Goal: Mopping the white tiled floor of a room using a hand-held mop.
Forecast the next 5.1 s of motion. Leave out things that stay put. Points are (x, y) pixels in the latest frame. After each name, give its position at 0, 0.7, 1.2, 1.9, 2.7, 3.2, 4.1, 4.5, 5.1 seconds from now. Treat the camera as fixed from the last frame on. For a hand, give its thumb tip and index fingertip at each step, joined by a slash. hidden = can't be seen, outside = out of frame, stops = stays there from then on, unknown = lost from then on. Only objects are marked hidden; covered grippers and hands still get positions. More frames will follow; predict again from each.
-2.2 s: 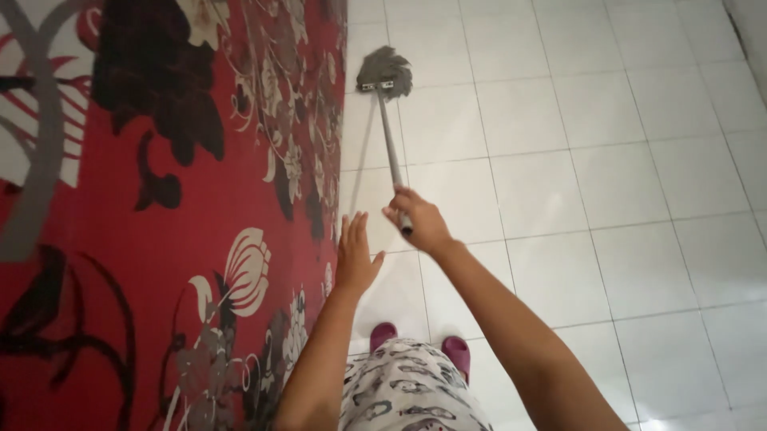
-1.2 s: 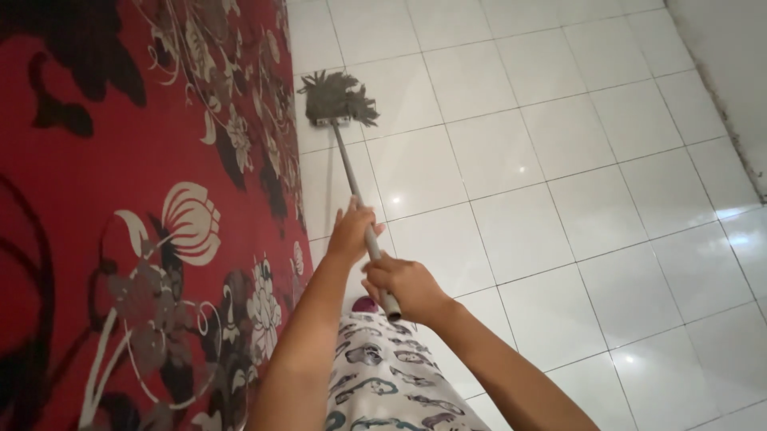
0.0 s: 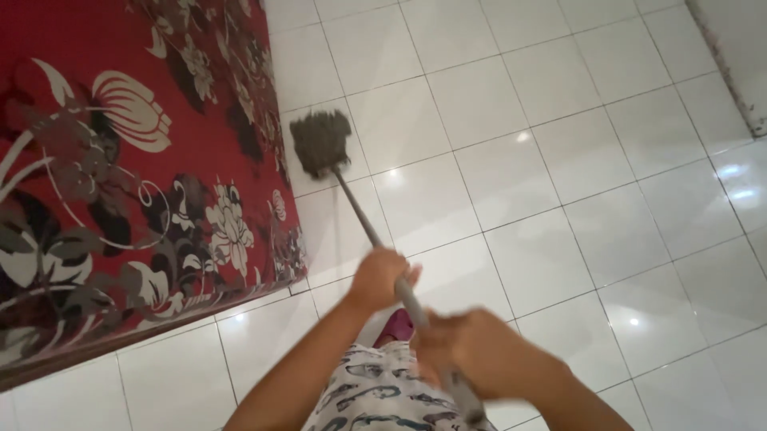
grey string mop: (368, 227) (354, 158) (434, 226) (444, 121) (449, 188) (464, 141) (463, 137) (471, 184) (468, 188)
left hand: (419, 270)/(399, 284) (373, 217)/(366, 192) (473, 284)/(453, 292) (419, 196)/(428, 168) (462, 246)/(441, 249) (471, 205)/(458, 204) (435, 198)/(440, 188) (476, 258)/(460, 256) (476, 242)/(458, 243)
right hand: (428, 364)/(427, 354) (358, 249)/(362, 251) (469, 345)/(469, 352) (433, 193)/(437, 198) (435, 282)/(440, 285) (462, 218)/(462, 212) (424, 219)/(424, 218) (452, 287)/(457, 280) (447, 266)/(451, 261)

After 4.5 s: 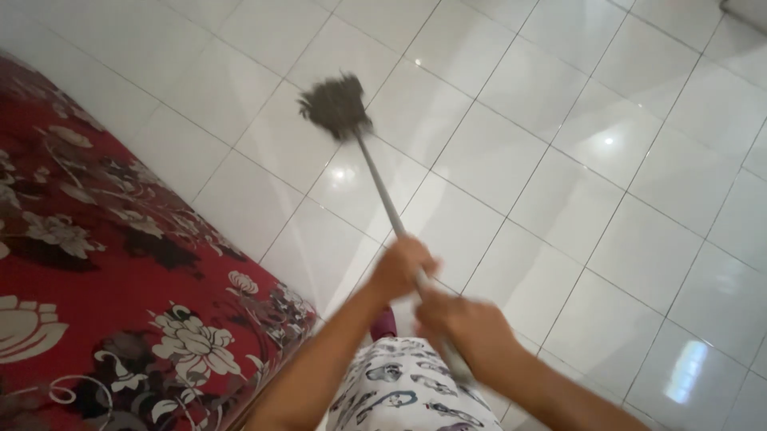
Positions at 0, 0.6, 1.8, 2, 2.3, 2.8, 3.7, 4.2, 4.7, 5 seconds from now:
grey string mop: (388, 206) (388, 212) (431, 198) (414, 136) (406, 100) (479, 240) (473, 171) (550, 243) (543, 131) (554, 154)
left hand: (438, 267)/(423, 273) (429, 252)/(413, 264) (462, 245)/(444, 251) (413, 215)/(409, 173) (404, 232)/(390, 189) (516, 328)/(493, 316) (469, 241)/(472, 210) (568, 296)/(535, 295) (498, 213)/(506, 179) (524, 223)/(528, 202)
right hand: (420, 329)/(424, 316) (405, 311)/(407, 301) (437, 301)/(440, 292) (416, 213)/(418, 210) (414, 176)/(416, 172) (486, 391)/(494, 386) (464, 260)/(463, 252) (540, 363)/(575, 391) (497, 210)/(510, 219) (503, 250)/(523, 269)

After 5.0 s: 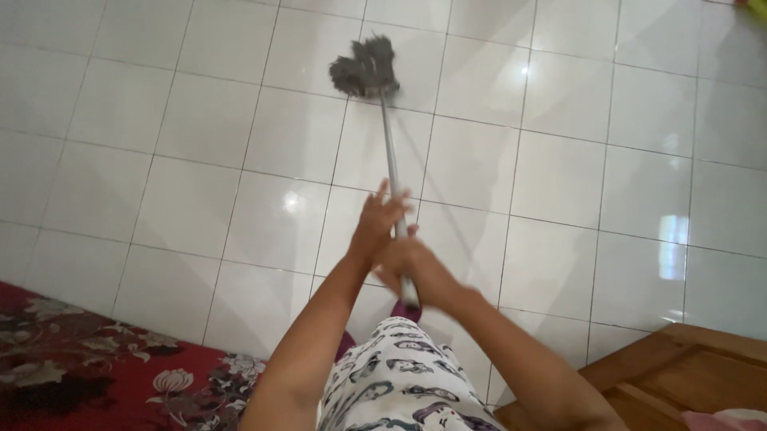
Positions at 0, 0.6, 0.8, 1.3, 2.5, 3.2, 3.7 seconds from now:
grey string mop: (392, 165) (428, 183) (426, 152) (452, 206) (507, 210) (541, 248) (540, 188)
left hand: (411, 229)/(408, 208) (444, 213)/(426, 219) (411, 203)/(414, 174) (465, 259)/(462, 254) (530, 256)/(509, 257) (554, 299)/(532, 301) (539, 233)/(517, 235)
right hand: (377, 273)/(400, 285) (420, 288)/(437, 290) (401, 227)/(416, 237) (445, 326)/(488, 333) (504, 293)/(523, 315) (519, 364)/(539, 389) (511, 287)/(527, 302)

